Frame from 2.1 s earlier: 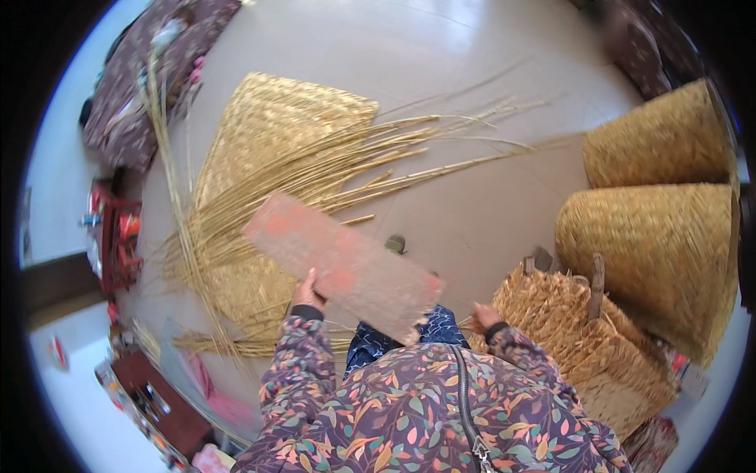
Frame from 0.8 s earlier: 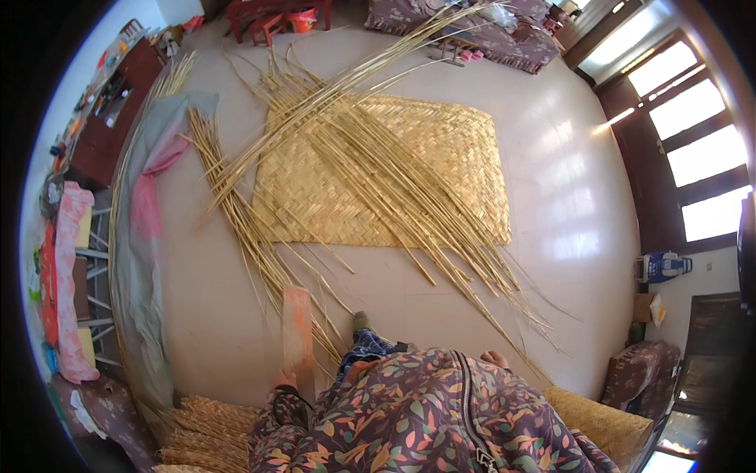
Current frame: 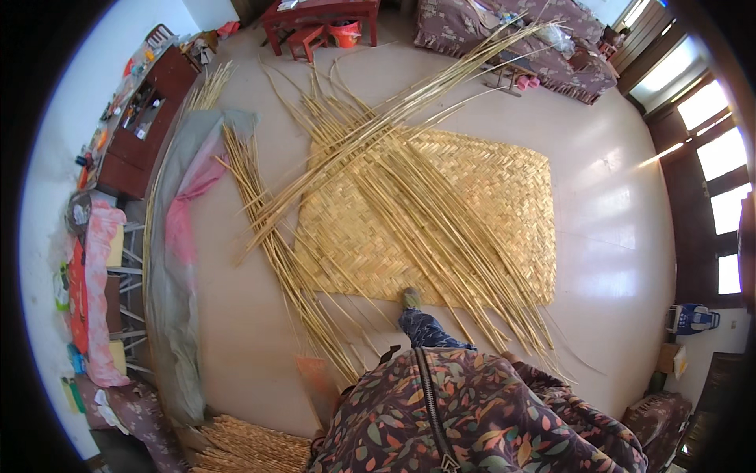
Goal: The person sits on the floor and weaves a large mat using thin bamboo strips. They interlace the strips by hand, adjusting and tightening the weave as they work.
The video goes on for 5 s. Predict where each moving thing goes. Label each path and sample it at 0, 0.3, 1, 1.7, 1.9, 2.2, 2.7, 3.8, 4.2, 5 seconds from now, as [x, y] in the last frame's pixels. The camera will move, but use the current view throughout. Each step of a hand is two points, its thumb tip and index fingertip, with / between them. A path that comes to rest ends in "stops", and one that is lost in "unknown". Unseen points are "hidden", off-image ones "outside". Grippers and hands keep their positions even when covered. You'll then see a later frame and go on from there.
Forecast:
worn reddish wooden board: [317, 384] [323, 355] [262, 265] [241, 218] [238, 194] [238, 162] [229, 127] [250, 66] [280, 44] [341, 107]
left hand: [336, 408]/[328, 418] [343, 391]/[334, 402] [278, 315]/[268, 324] [237, 275]/[229, 285] [228, 252]/[219, 262] [215, 215]/[206, 222] [208, 164]/[202, 169] [225, 96]/[225, 95] [267, 57]/[269, 58] [335, 116]/[335, 119]
right hand: [494, 363]/[496, 362] [511, 293]/[513, 296] [447, 256]/[452, 259] [389, 177]/[393, 188] [401, 168]/[403, 177] [405, 170]/[406, 180] [311, 174]/[316, 185] [271, 177]/[266, 187] [267, 165]/[267, 174] [257, 173]/[264, 183]

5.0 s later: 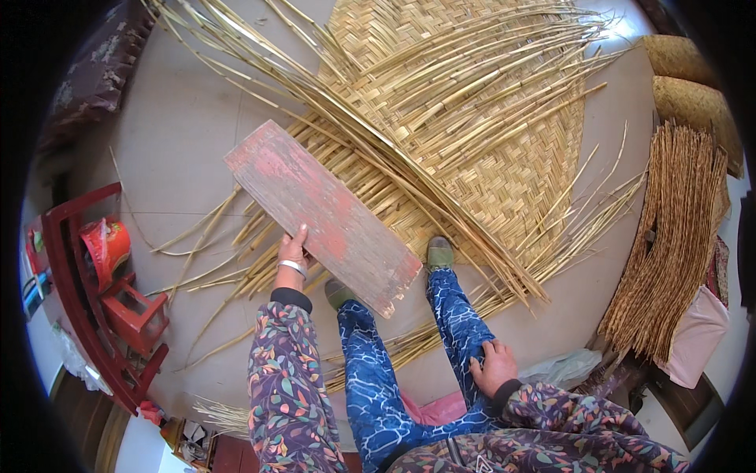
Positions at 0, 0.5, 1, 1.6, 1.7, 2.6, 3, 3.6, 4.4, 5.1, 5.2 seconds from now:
worn reddish wooden board: [323, 216] [321, 201] stops
left hand: [304, 223]/[302, 221] [306, 211]/[301, 212] [357, 336]/[350, 331] [360, 443]/[346, 430] [351, 435]/[340, 426] [267, 402]/[257, 395] [228, 394]/[219, 381] [198, 357]/[187, 335] [148, 349]/[144, 332] [242, 260]/[263, 246] [239, 242]/[259, 235]
right hand: [475, 362]/[486, 346] [482, 366]/[490, 349] [478, 355]/[485, 340] [485, 371]/[495, 358] [498, 378]/[502, 370] [460, 374]/[455, 374] [457, 364]/[456, 364] [409, 388]/[409, 388] [366, 406]/[381, 391] [389, 351]/[403, 341] [397, 365]/[407, 349]

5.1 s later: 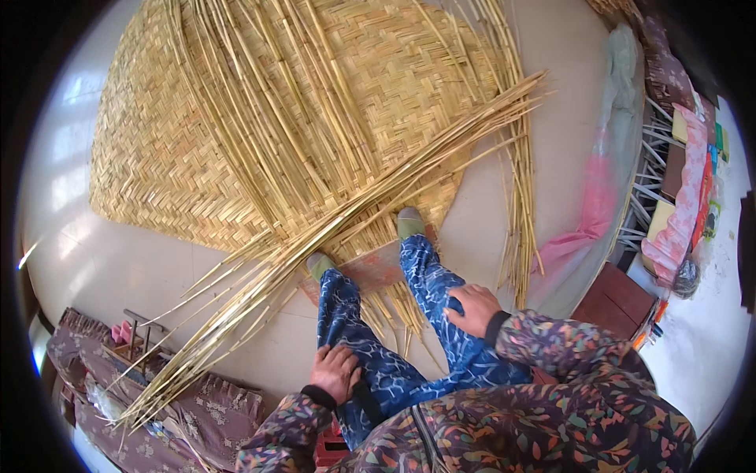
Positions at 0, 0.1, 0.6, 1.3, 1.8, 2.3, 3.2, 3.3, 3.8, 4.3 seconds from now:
slim bundle of bamboo strips: [520, 154] [520, 154] [520, 154] [520, 154] [520, 154] [542, 160] [523, 137] [538, 145] [580, 153] [546, 158]
left hand: [357, 371]/[355, 359] [348, 372]/[349, 362] [317, 368]/[320, 348] [289, 285]/[286, 273] [280, 242]/[277, 239] [267, 239]/[263, 239] [283, 248]/[277, 245] [285, 245]/[280, 242] [230, 246]/[227, 244] [253, 261]/[245, 255]
right hand: [451, 312]/[455, 294] [458, 317]/[455, 302] [469, 304]/[460, 296] [451, 201]/[440, 196] [485, 195]/[509, 184] [510, 188]/[534, 173] [503, 189]/[509, 187] [522, 190]/[528, 189] [552, 222]/[564, 224] [507, 187]/[525, 183]

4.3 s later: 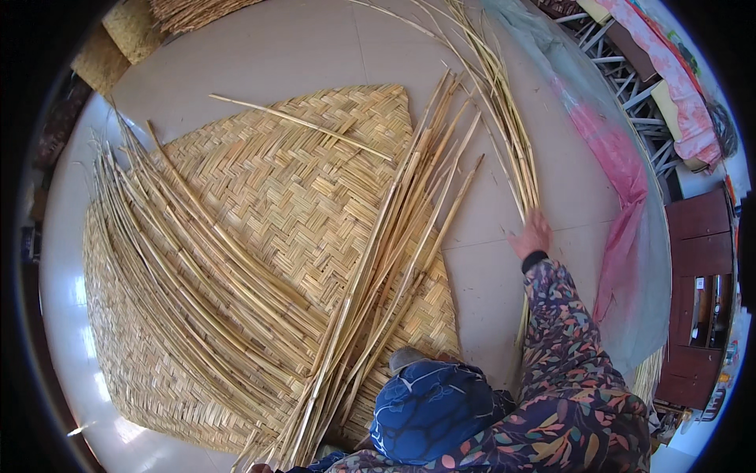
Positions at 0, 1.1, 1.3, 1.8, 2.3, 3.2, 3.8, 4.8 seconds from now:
slim bundle of bamboo strips: [516, 154] [452, 185] stops
thick bundle of long bamboo strips: [366, 290] [339, 375] [337, 383] [343, 385] [340, 383] [315, 367] [294, 377] [339, 395]
left hand: [270, 456]/[261, 451] [311, 468]/[276, 454] [317, 469]/[284, 460] outside/[299, 472] [288, 461]/[263, 449] outside/[327, 471] [339, 470]/[330, 471] outside/[282, 472]
right hand: [512, 234]/[529, 211] [534, 255]/[536, 242] [494, 298]/[495, 277] [385, 344]/[339, 319] [387, 322]/[351, 324] [340, 307]/[334, 308] [334, 304]/[322, 308] [404, 332]/[373, 327]

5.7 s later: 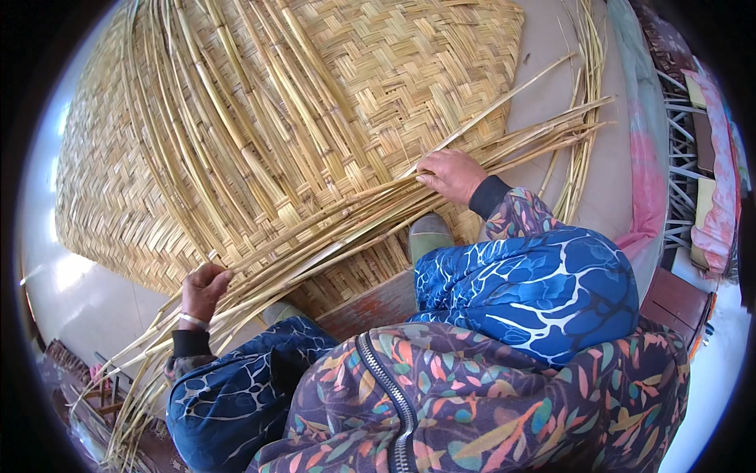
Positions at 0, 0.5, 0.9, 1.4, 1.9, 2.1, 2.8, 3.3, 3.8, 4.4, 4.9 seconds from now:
thin pale bamboo strip: [325, 214] [339, 189] [335, 171] [345, 165] [363, 142] [302, 174] [311, 175] [212, 102] [305, 141] [411, 125] [411, 125]
long brownish bamboo strip: hidden hidden hidden hidden hidden hidden hidden hidden hidden [343, 205] [321, 202]
left hand: [229, 274]/[226, 277] [217, 260]/[206, 268] [189, 261]/[181, 271] [166, 260]/[158, 270] [234, 226]/[227, 241] [236, 227]/[236, 242] [274, 224]/[267, 233] [209, 179]/[213, 193] [279, 215]/[274, 212] [281, 244]/[277, 229] [239, 256]/[234, 269]
right hand: [421, 180]/[423, 170] [416, 170]/[427, 158] [435, 146]/[447, 144] [415, 163]/[426, 162] [400, 145]/[410, 138] [387, 146]/[402, 138] [375, 152]/[387, 145] [380, 93]/[360, 74] [376, 109]/[360, 107] [403, 178]/[403, 172] [390, 167]/[401, 161]

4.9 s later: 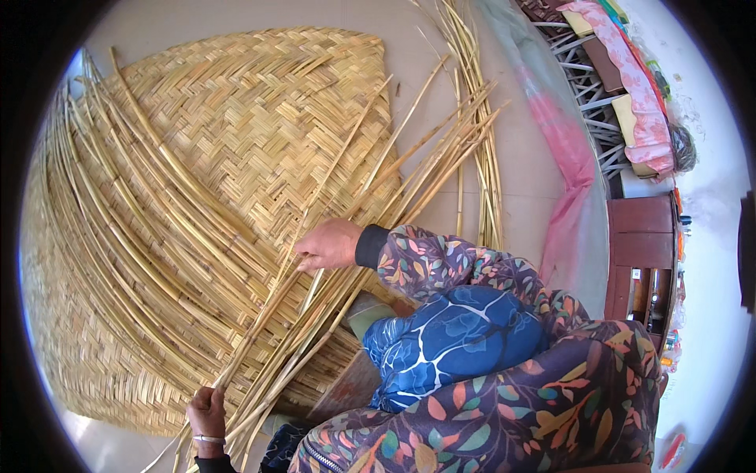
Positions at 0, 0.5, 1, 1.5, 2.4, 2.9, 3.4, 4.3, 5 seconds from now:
long brownish bamboo strip: [262, 319] [247, 296] [241, 283] [238, 327] [282, 247] [282, 247] [282, 247] [325, 200] [343, 222]
left hand: [217, 389]/[218, 400] [182, 413]/[180, 426] [128, 451]/[134, 462] [140, 471]/outside [240, 401]/[242, 403] [225, 405]/[224, 417] [137, 374]/[134, 362] [232, 306]/[227, 296] [265, 328]/[260, 310]
right hand: [303, 270]/[311, 258] [322, 226]/[334, 215] [379, 178]/[391, 168] [355, 211]/[367, 198] [334, 275]/[337, 266] [333, 286]/[331, 267] [463, 233]/[469, 235] [491, 248]/[496, 244] [458, 241]/[464, 245]

